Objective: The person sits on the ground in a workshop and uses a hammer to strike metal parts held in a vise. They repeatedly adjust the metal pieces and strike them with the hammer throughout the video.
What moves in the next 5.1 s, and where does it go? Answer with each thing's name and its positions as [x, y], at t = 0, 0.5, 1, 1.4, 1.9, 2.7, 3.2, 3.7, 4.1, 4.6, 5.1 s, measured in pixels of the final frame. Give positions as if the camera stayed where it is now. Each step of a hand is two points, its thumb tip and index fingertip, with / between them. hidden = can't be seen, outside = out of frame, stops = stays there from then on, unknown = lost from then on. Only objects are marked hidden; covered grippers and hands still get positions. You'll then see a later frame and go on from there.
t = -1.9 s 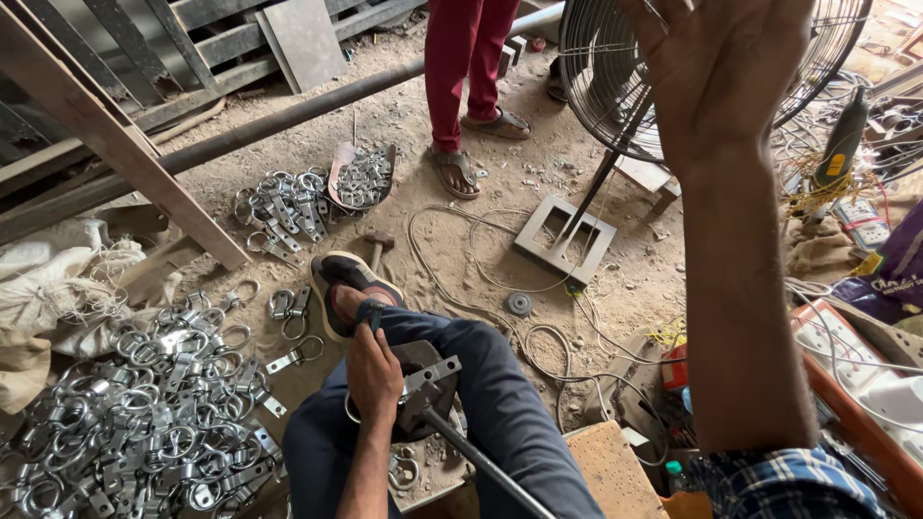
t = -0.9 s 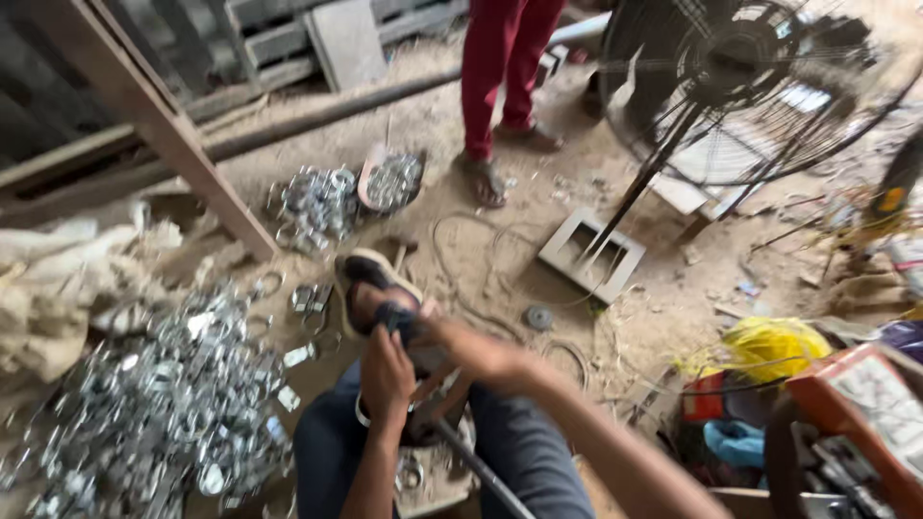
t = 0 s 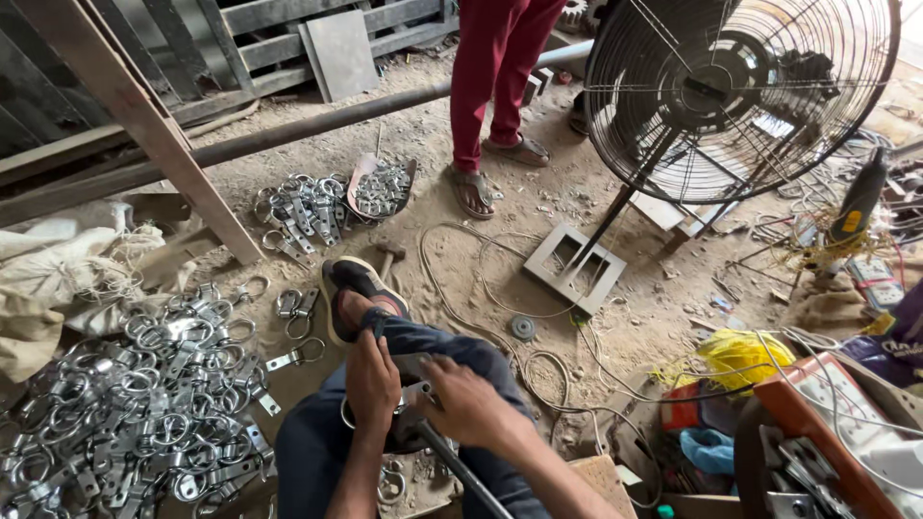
steel punch: [372, 324] [370, 320] [368, 327] [370, 322] [371, 321] [374, 320] [372, 321] [368, 313] [363, 316] [363, 323] [359, 304]
metal bracket with ring: [408, 392] [405, 386] [407, 395] [404, 390] [405, 388] [411, 388] [410, 388] [409, 377] [403, 387] [412, 384] [401, 374]
left hand: [384, 337]/[372, 327] [378, 329]/[368, 321] [378, 340]/[368, 334] [377, 335]/[367, 329] [378, 334]/[368, 328] [381, 330]/[370, 323] [380, 331]/[371, 326] [378, 323]/[367, 317] [371, 328]/[358, 321] [375, 335]/[366, 326] [363, 318]/[354, 319]
right hand: [413, 396]/[422, 363] [412, 431]/[418, 388] [427, 469]/[425, 399] [423, 469]/[425, 394] [423, 473]/[426, 396] [425, 468]/[428, 394] [425, 469]/[428, 393] [424, 460]/[425, 386] [419, 459]/[421, 392] [431, 464]/[422, 391] [413, 454]/[407, 381]

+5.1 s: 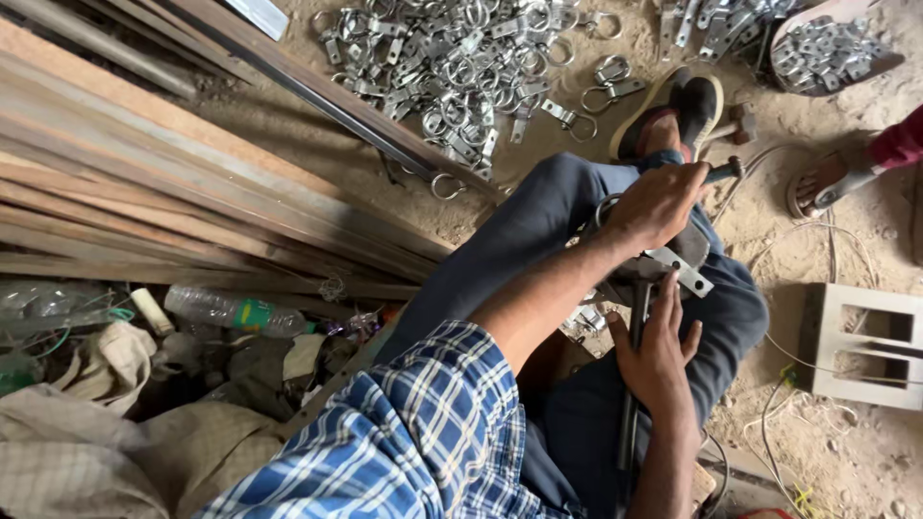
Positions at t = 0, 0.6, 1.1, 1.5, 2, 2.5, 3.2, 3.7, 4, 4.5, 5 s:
black-handled hammer: [636, 324] [636, 324] [636, 324] [636, 324] [636, 324] [645, 329] [752, 369] [753, 370] [759, 366] [760, 366] [740, 348]
steel punch: [718, 173] [716, 164] [702, 160] [703, 171] [712, 165] [697, 169] [666, 246] [674, 249] [687, 256] [701, 276] [677, 283]
metal bracket with ring: [662, 259] [665, 252] [664, 255] [652, 256] [663, 250] [656, 263] [681, 260] [685, 254] [684, 250] [659, 242] [640, 239]
left hand: [705, 187]/[694, 179] [703, 180]/[701, 155] [694, 182]/[694, 167] [679, 190]/[692, 163] [691, 184]/[693, 163] [700, 182]/[700, 163] [684, 264]/[689, 252] [694, 271]/[697, 261] [706, 277]/[707, 265] [696, 290]/[704, 262] [673, 290]/[686, 266]
right hand: [610, 317]/[676, 273] [609, 310]/[678, 266] [607, 311]/[673, 270] [605, 310]/[661, 271] [612, 309]/[671, 266] [630, 324]/[642, 337] [759, 380]/[720, 361] [766, 383]/[718, 358] [782, 389]/[719, 358] [766, 376]/[715, 368] [723, 372]/[702, 377]

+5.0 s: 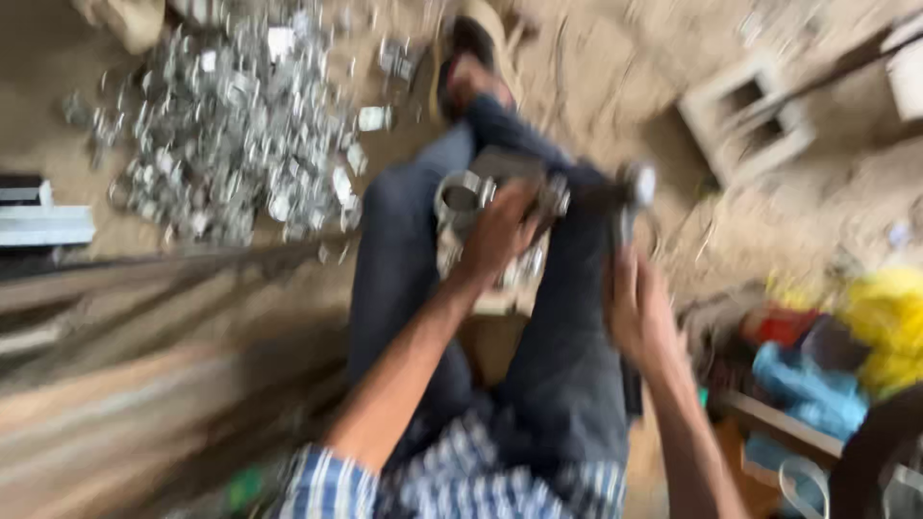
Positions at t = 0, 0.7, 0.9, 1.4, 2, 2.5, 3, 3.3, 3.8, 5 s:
black-handled hammer: [622, 231] [656, 264] [660, 260] [652, 247] [620, 261] [623, 285] [623, 292] [594, 281] [542, 262] [561, 308]
steel punch: [551, 198] [529, 178] [531, 175] [559, 175] [542, 186] [474, 212] [466, 192] [457, 184] [452, 177] [446, 193]
metal bracket with ring: [490, 193] [512, 176] [513, 176] [503, 177] [497, 187] [519, 202] stops
left hand: [553, 206]/[547, 179] [554, 179]/[552, 167] [557, 178]/[555, 169] [566, 185]/[559, 163] [550, 195]/[543, 177] [497, 224]/[498, 213] [477, 206]/[486, 194] [462, 198]/[473, 187] [459, 191]/[469, 183] [461, 199]/[461, 186]
right hand: [627, 254]/[620, 263] [666, 273]/[630, 267] [668, 269]/[631, 265] [646, 262]/[633, 263] [615, 285]/[609, 277] [630, 296]/[601, 289] [632, 294]/[601, 288] [595, 305]/[608, 272] [562, 305]/[547, 243] [556, 317]/[540, 245]

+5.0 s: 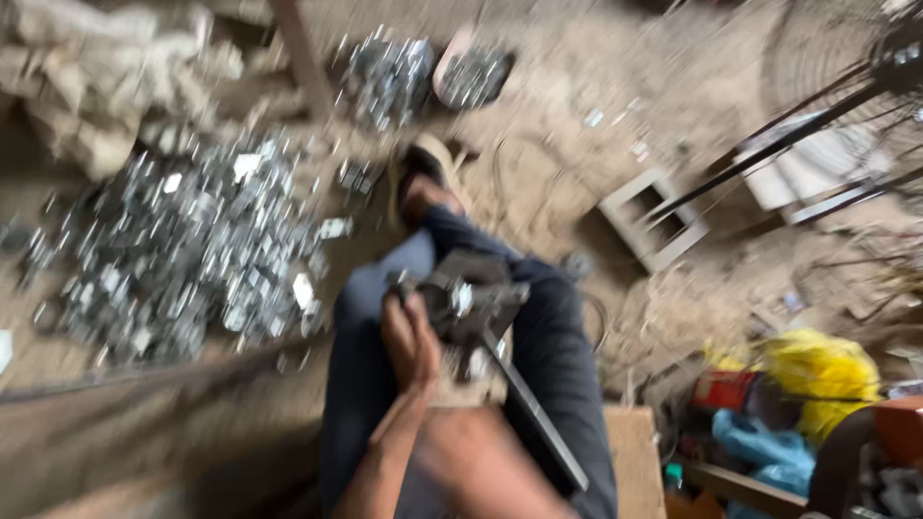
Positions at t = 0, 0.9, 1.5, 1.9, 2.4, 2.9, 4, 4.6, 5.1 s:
black-handled hammer: [516, 383] [557, 321] [580, 321] [578, 324] [738, 361] [593, 354] [572, 346] [543, 347] [585, 363]
steel punch: [399, 288] [433, 277] [463, 286] [486, 283] [499, 295] [483, 289] [498, 284] [469, 280] [444, 276]
metal bracket with ring: [464, 297] [460, 275] [448, 284] [444, 288] [444, 299] [449, 290] [445, 285] [451, 296] [467, 285]
left hand: [414, 292]/[412, 281] [459, 280]/[454, 267] [489, 284]/[482, 270] [500, 288]/[492, 266] [501, 304]/[496, 283] [497, 292]/[492, 275] [502, 292]/[498, 269] [508, 293]/[504, 270] [468, 276]/[466, 266]
right hand: [513, 394]/[490, 327] [555, 341]/[539, 336] [610, 325]/[562, 334] [591, 333]/[561, 340] [608, 361]/[610, 343] [603, 370]/[571, 381] [576, 363]/[558, 376] [555, 369]/[557, 369] [596, 378]/[567, 389]

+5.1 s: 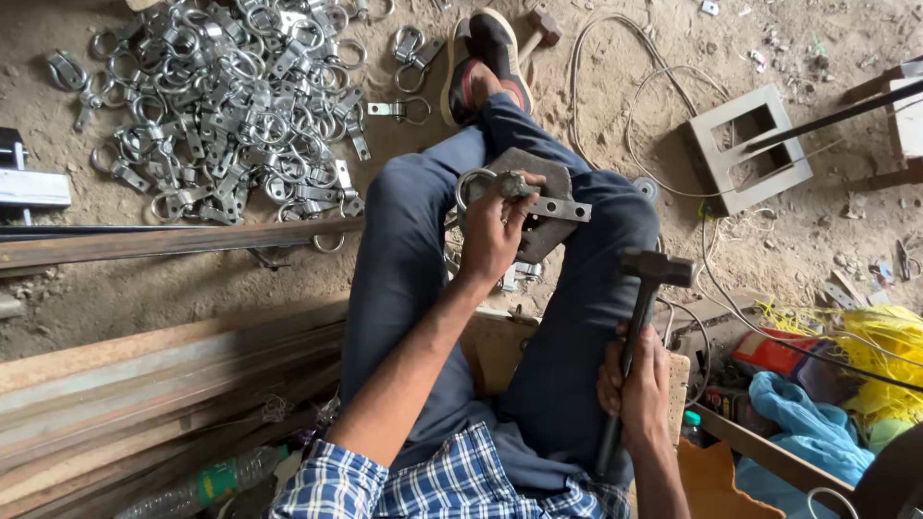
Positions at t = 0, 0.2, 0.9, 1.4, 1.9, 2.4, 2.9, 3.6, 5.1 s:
black-handled hammer: [642, 311] [633, 305] [635, 302] [631, 297] [630, 296] [624, 293] [576, 270] [630, 325] [603, 319]
steel punch: [511, 189] [511, 182] [497, 101] [515, 183] [521, 197] [563, 204] [549, 196] [529, 186] [522, 171]
metal bracket with ring: [532, 203] [534, 203] [513, 200] [520, 201] [509, 199] [504, 197] [503, 200] [518, 200] [503, 191]
left hand: [537, 194]/[538, 182] [537, 183]/[539, 175] [506, 114]/[494, 118] [542, 193]/[540, 181] [551, 206]/[549, 195] [567, 219]/[563, 192] [559, 243]/[560, 207] [555, 193]/[554, 182] [546, 177]/[543, 162]
right hand: [650, 330]/[614, 332] [647, 325]/[610, 328] [647, 320]/[610, 327] [644, 315]/[609, 322] [643, 317]/[606, 324] [630, 319]/[605, 331] [583, 328]/[603, 306] [643, 347]/[603, 353] [619, 345]/[583, 354]

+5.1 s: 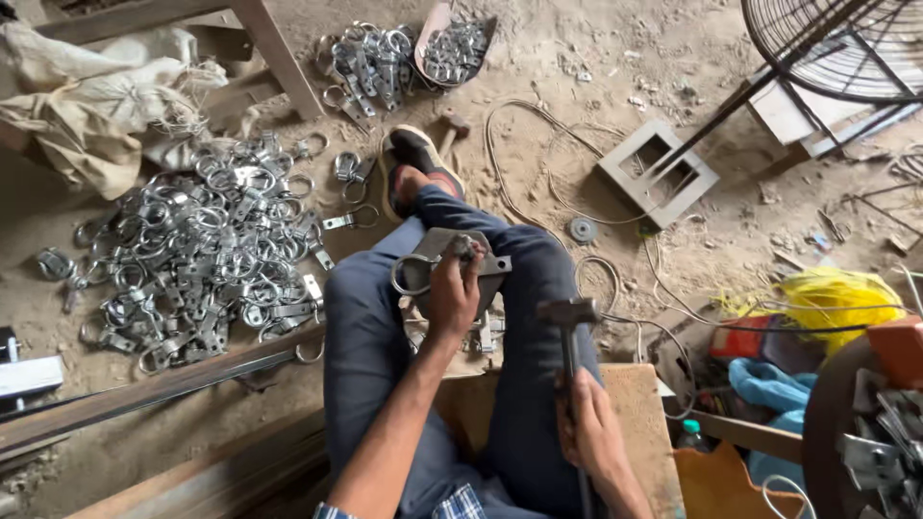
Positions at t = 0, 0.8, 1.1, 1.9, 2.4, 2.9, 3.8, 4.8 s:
black-handled hammer: [570, 352] [600, 341] [609, 351] [602, 337] [604, 335] [589, 321] [558, 274] [601, 319]
steel punch: [461, 249] [426, 214] [538, 259] [415, 294] [413, 277] [401, 270] [407, 285] [421, 277]
metal bracket with ring: [453, 270] [471, 273] [480, 300] [475, 281] [481, 279] [478, 279] [472, 271] [472, 263]
left hand: [481, 248]/[476, 238] [418, 239]/[418, 225] [520, 238]/[516, 242] [419, 301]/[407, 285] [416, 288]/[406, 283] [416, 283]/[417, 281] [431, 295]/[409, 275] [437, 278]/[435, 266]
right hand: [589, 369]/[564, 389] [614, 356]/[588, 372] [625, 367]/[596, 381] [618, 348]/[591, 365] [620, 347]/[592, 362] [564, 349]/[565, 331] [549, 323]/[549, 270] [603, 333]/[588, 348]

